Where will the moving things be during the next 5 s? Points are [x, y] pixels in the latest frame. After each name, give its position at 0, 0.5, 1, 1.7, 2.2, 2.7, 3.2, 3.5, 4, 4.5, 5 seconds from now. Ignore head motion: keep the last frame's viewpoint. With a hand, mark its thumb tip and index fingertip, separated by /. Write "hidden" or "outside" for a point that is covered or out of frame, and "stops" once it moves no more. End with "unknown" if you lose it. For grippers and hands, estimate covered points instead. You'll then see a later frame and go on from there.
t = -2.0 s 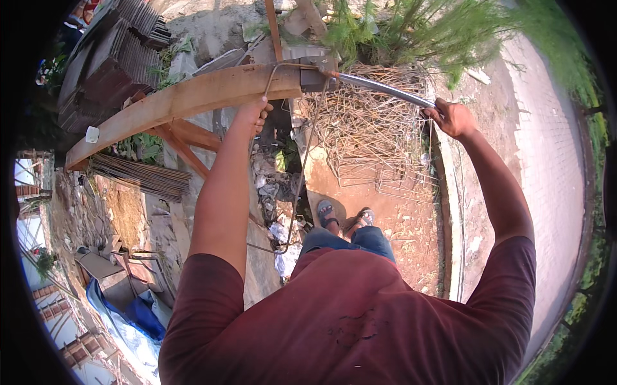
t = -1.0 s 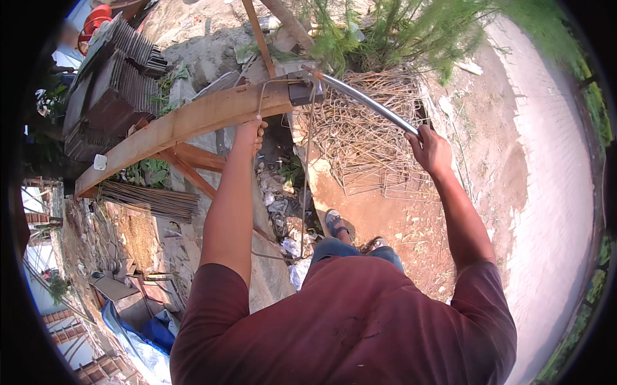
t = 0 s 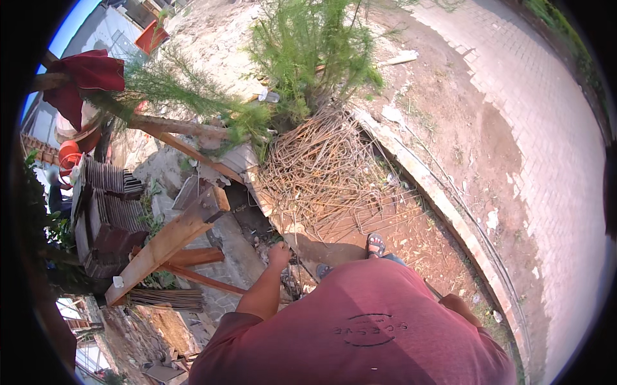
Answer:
chrome rebar bending lever: [433, 290] [421, 193] [404, 247] [183, 226] [176, 226] [173, 231] stops
rectangular bent rebar stirrup: [297, 262] [276, 210] hidden hidden hidden hidden hidden hidden hidden hidden hidden
left hand: [289, 244]/[287, 245] [277, 188]/[267, 188] [301, 349]/[296, 352] [287, 315]/[285, 317] [262, 314]/[265, 315] [121, 324]/[117, 304] [156, 289]/[146, 280] [163, 290]/[169, 288] [168, 286]/[185, 285] [173, 288]/[189, 288] [158, 318]/[164, 295]
right hand: [440, 301]/[445, 307] [432, 222]/[438, 224] [417, 247]/[421, 245] [209, 215]/[203, 208] [191, 221]/[186, 213] [129, 281]/[121, 270] [174, 253]/[166, 237] [172, 282]/[153, 270] [173, 283]/[154, 276] [173, 305]/[163, 303] [194, 328]/[195, 317]

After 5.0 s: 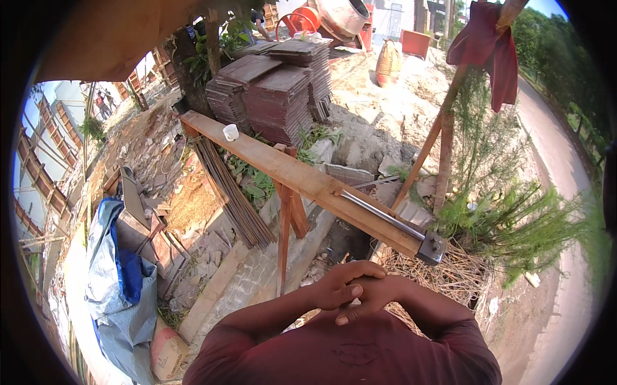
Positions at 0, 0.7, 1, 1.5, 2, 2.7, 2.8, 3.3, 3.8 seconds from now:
left hand: [360, 288]/[378, 272] [336, 295]/[382, 268] [358, 319]/[387, 285] [352, 313]/[378, 272] [369, 302]/[378, 281] [355, 293]/[367, 278] [358, 288]/[367, 274] [348, 257]/[349, 252] [374, 257]/[370, 245]
right hand: [343, 320]/[341, 305] [355, 336]/[349, 324] [366, 318]/[362, 323] [388, 295]/[351, 300] [374, 297]/[341, 275] [366, 303]/[331, 285] [371, 287]/[333, 271] [359, 243]/[322, 234] [338, 225]/[326, 241]

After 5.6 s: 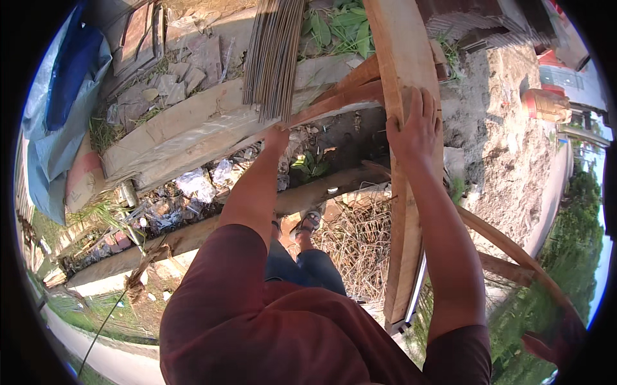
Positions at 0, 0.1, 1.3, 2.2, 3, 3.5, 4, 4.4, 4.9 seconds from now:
chrome rebar bending lever: [418, 281] [418, 281] [418, 281] [418, 281] [418, 281] [418, 281] [418, 281] [420, 272] [413, 299]
long thin rebar rod: hidden hidden hidden [309, 46] [313, 13] [280, 83] [252, 147] [255, 158] [273, 258]
left hand: [288, 135]/[284, 133] [290, 128]/[286, 125] [300, 112]/[294, 109] [305, 112]/[301, 109] [305, 91]/[302, 95] [268, 191]/[270, 198] [241, 220]/[244, 228] [251, 193]/[254, 198] [276, 259]/[276, 268]
right hand: [399, 119]/[419, 92] [399, 120]/[420, 92] [400, 118]/[421, 90] [398, 118]/[419, 90] [397, 124]/[419, 94] [391, 113]/[416, 86] [439, 227]/[448, 217] [408, 260]/[418, 260] [401, 280]/[406, 278]

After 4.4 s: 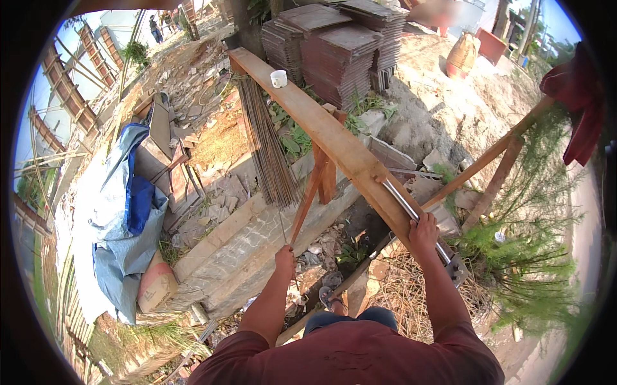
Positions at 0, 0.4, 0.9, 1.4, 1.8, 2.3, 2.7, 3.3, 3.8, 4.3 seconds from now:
chrome rebar bending lever: [412, 213] [410, 223] [392, 329] [435, 365] [450, 366] [508, 346] [505, 344] [505, 359] [503, 358] [501, 365]
long thin rebar rod: [281, 221] [305, 259] [363, 304] [366, 290] [377, 301] [442, 255] [448, 261] [446, 266] [445, 272] [445, 274]
left hand: [288, 245]/[292, 250] [308, 261]/[311, 268] [384, 316]/[388, 320] [349, 264]/[353, 266] [355, 261]/[358, 262] [432, 232]/[430, 236] [443, 251]/[435, 234] [439, 246]/[431, 225] [429, 236]/[422, 217] [429, 235]/[422, 217]
right hand: [413, 222]/[420, 218] [409, 231]/[415, 230] [394, 344]/[398, 342] [428, 383]/[431, 377] outside [493, 359]/[494, 362] [490, 357]/[491, 360] [491, 372]/[493, 374] [488, 373]/[489, 376] [487, 379]/[488, 382]

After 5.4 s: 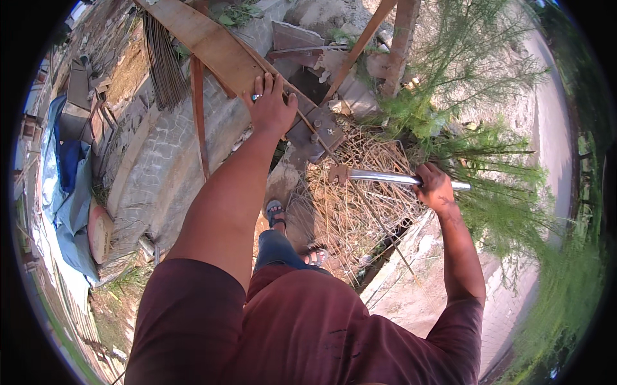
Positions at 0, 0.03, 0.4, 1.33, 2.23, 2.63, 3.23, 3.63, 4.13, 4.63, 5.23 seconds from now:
chrome rebar bending lever: [397, 178] [395, 176] [389, 140] [392, 136] [397, 143] [393, 146] [371, 185] [351, 184] [320, 205] [338, 197] [470, 159]
long thin rebar rod: [333, 156] [330, 156] [328, 147] [335, 145] [341, 201] [327, 199] [279, 172] [281, 172] [259, 153] [269, 169] [278, 98]
left hand: [290, 95]/[277, 74] [290, 96]/[278, 74] [292, 94]/[279, 72] [293, 86]/[280, 66] [350, 341]/[356, 344] [318, 333]/[312, 341] [187, 275]/[183, 275] [185, 281]/[182, 284] [148, 229]/[144, 235] [217, 210]/[217, 213] [197, 233]/[196, 237]
right hand: [417, 184]/[420, 176] [415, 183]/[419, 175] [406, 142]/[408, 138] [407, 139]/[409, 134] [405, 151]/[408, 146] [400, 154]/[403, 150] [365, 190]/[376, 189] [366, 218]/[373, 225] [325, 250]/[317, 265] [336, 245]/[343, 251] [424, 226]/[436, 224]

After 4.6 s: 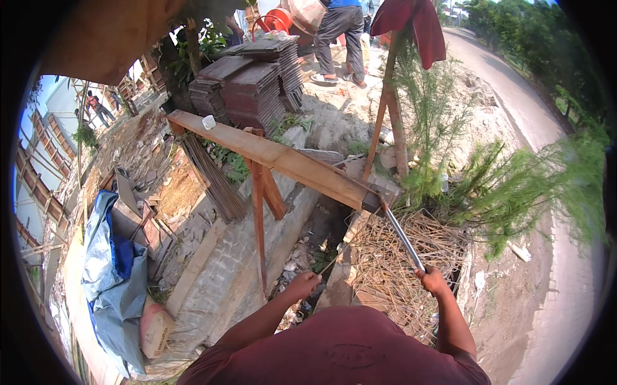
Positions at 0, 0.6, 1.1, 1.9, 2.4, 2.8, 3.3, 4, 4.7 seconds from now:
chrome rebar bending lever: [404, 238] [458, 163] [449, 181] [415, 192] [409, 192] [407, 192] [419, 194] [431, 204] [427, 199]
long thin rebar rod: [353, 236] [362, 174] [366, 204] [351, 206] [349, 197] [347, 196] [348, 196] [349, 192] [347, 190]
left hand: [318, 277]/[315, 284] [321, 275]/[316, 286] [333, 295]/[337, 303] [305, 267]/[303, 274] [301, 242]/[297, 251] [299, 240]/[296, 250] [315, 227]/[310, 238] [313, 224]/[307, 236] [313, 225]/[306, 233]
right hand: [416, 270]/[422, 277] [459, 213]/[465, 210] [454, 220]/[458, 225] [423, 226]/[430, 230] [414, 226]/[419, 230] [413, 226]/[419, 229] [430, 224]/[438, 227] [447, 186]/[448, 185] [445, 187]/[444, 185]

